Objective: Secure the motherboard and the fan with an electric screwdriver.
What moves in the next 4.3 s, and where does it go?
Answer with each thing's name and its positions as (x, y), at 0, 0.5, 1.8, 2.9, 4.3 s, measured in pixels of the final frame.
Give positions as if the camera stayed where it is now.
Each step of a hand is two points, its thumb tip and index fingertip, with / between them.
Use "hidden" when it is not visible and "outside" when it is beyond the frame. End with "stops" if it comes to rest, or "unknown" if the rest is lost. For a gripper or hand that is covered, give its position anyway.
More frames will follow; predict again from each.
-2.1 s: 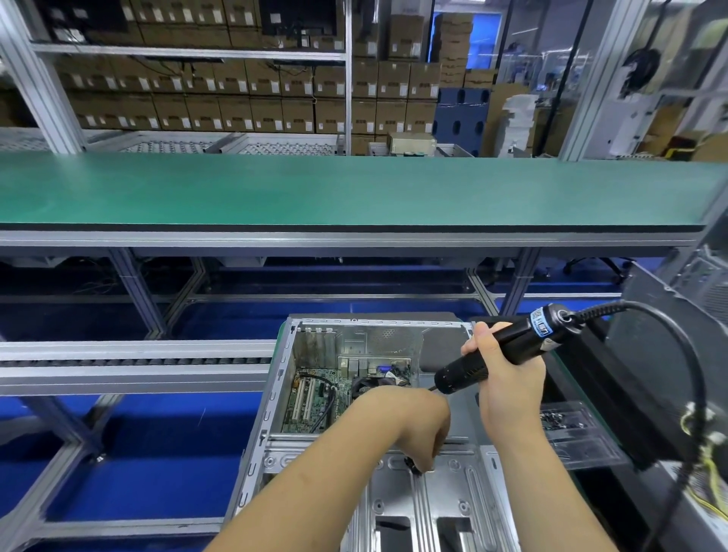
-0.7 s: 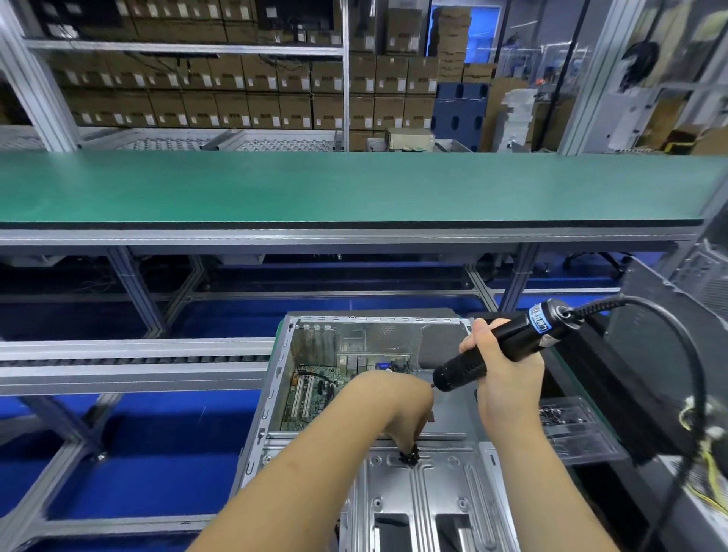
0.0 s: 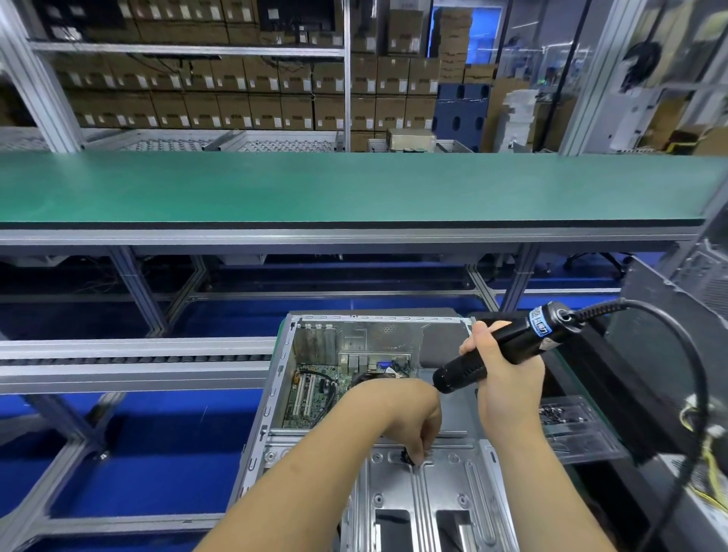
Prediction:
black corded electric screwdriver: (506, 346) (506, 346) (484, 296) (472, 297) (346, 286)
left hand: (420, 458)/(420, 447) (433, 438)/(422, 426) (346, 370)/(358, 358) (351, 374)/(363, 362) (316, 338)/(330, 353)
right hand: (479, 328)/(478, 333) (478, 329)/(480, 336) (456, 272)/(465, 283) (444, 281)/(453, 285) (311, 295)/(322, 294)

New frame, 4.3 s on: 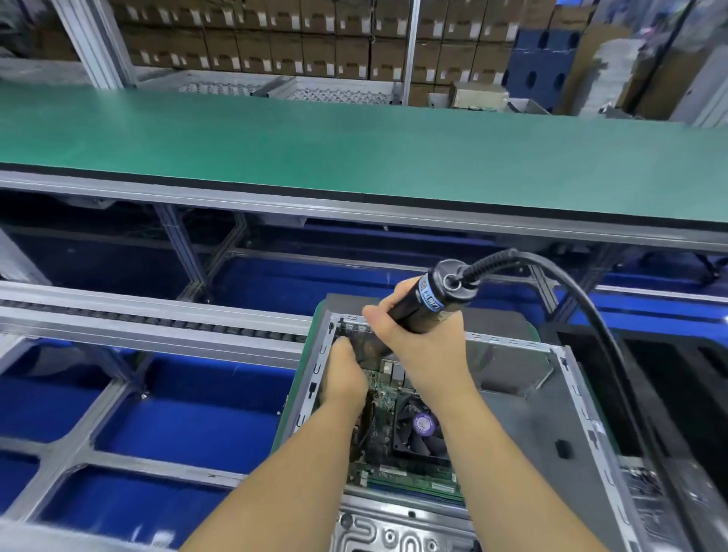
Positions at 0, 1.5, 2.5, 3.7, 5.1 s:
black corded electric screwdriver: (416, 307) (389, 297) (370, 294) (386, 297) (387, 294)
left hand: (358, 343)/(373, 362) (358, 372)/(349, 354) (367, 423)/(365, 428) (373, 419)/(375, 419) (377, 414)/(378, 415)
right hand: (364, 313)/(380, 315) (346, 308)/(360, 308) (331, 309)/(342, 313) (348, 300)/(356, 314) (349, 298)/(357, 310)

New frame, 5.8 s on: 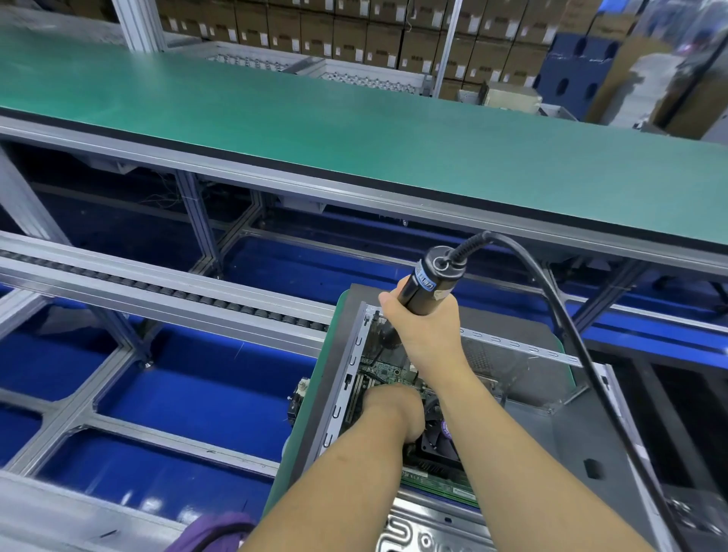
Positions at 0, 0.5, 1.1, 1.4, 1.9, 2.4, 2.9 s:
black corded electric screwdriver: (421, 291) (456, 301) (466, 314) (469, 314) (470, 312) (504, 310) (578, 316)
left hand: (404, 411)/(405, 413) (403, 412)/(400, 411) (400, 388)/(388, 374) (401, 402)/(397, 402) (402, 398)/(395, 391) (386, 367)/(390, 369) (403, 362)/(402, 350)
right hand: (380, 295)/(389, 308) (413, 297)/(424, 301) (424, 314)/(435, 318) (429, 312)/(437, 316) (430, 311)/(437, 314) (454, 307)/(466, 310) (514, 308)/(532, 311)

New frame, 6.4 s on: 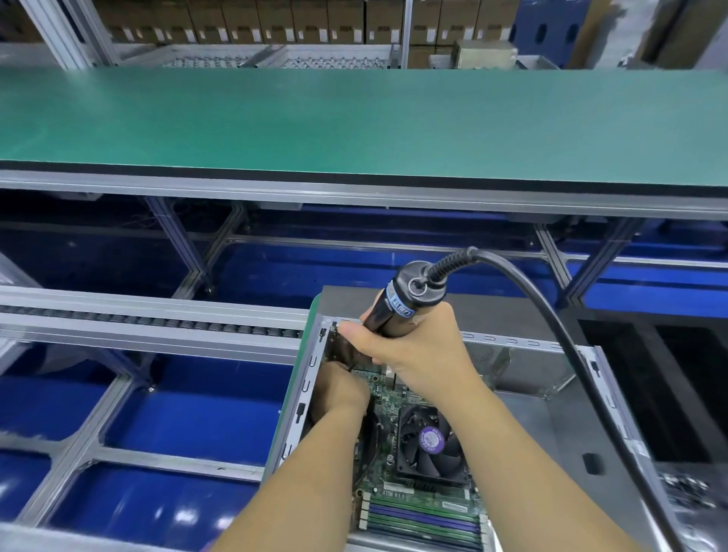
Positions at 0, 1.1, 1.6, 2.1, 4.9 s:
black corded electric screwdriver: (392, 311) hidden hidden (368, 313) (390, 302)

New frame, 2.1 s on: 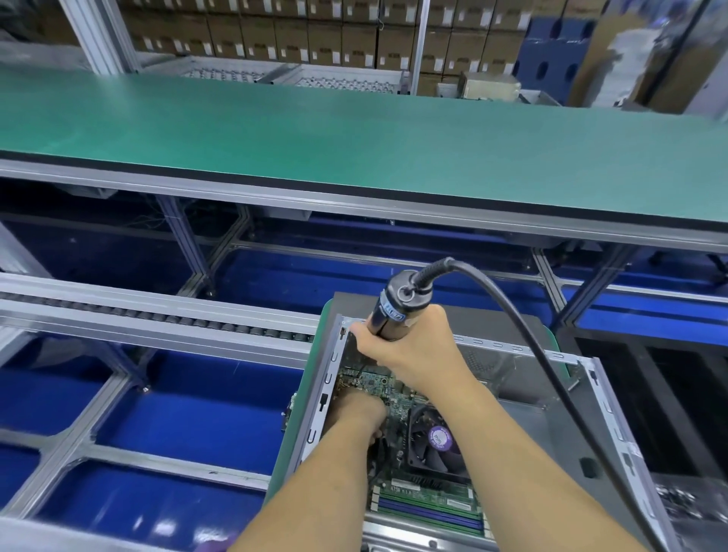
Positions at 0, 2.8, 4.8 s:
black corded electric screwdriver: (394, 312) (411, 304) (399, 305)
right hand: (352, 328)/(367, 339) (371, 319)/(377, 322) (362, 329)/(387, 329)

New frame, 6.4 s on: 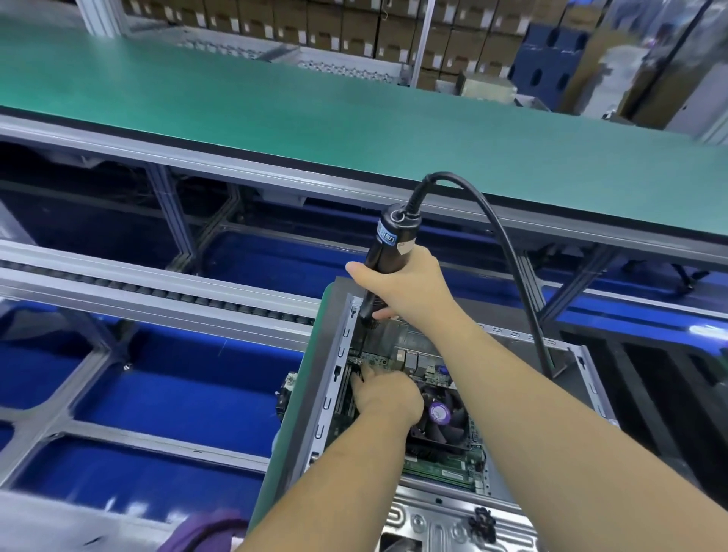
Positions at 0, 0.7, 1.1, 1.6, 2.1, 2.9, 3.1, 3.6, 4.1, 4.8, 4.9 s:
black corded electric screwdriver: (386, 255) (386, 266) (385, 276) (394, 281) (399, 283) (398, 277) (399, 279) (393, 278) (399, 283) (416, 283) (421, 285)
right hand: (349, 265)/(365, 273) (354, 280)/(367, 288) (355, 291)/(367, 301) (362, 294)/(374, 301) (366, 296)/(380, 306) (356, 291)/(368, 291) (354, 295)/(370, 290) (352, 295)/(368, 298) (365, 296)/(377, 303) (372, 297)/(388, 296) (377, 295)/(394, 295)

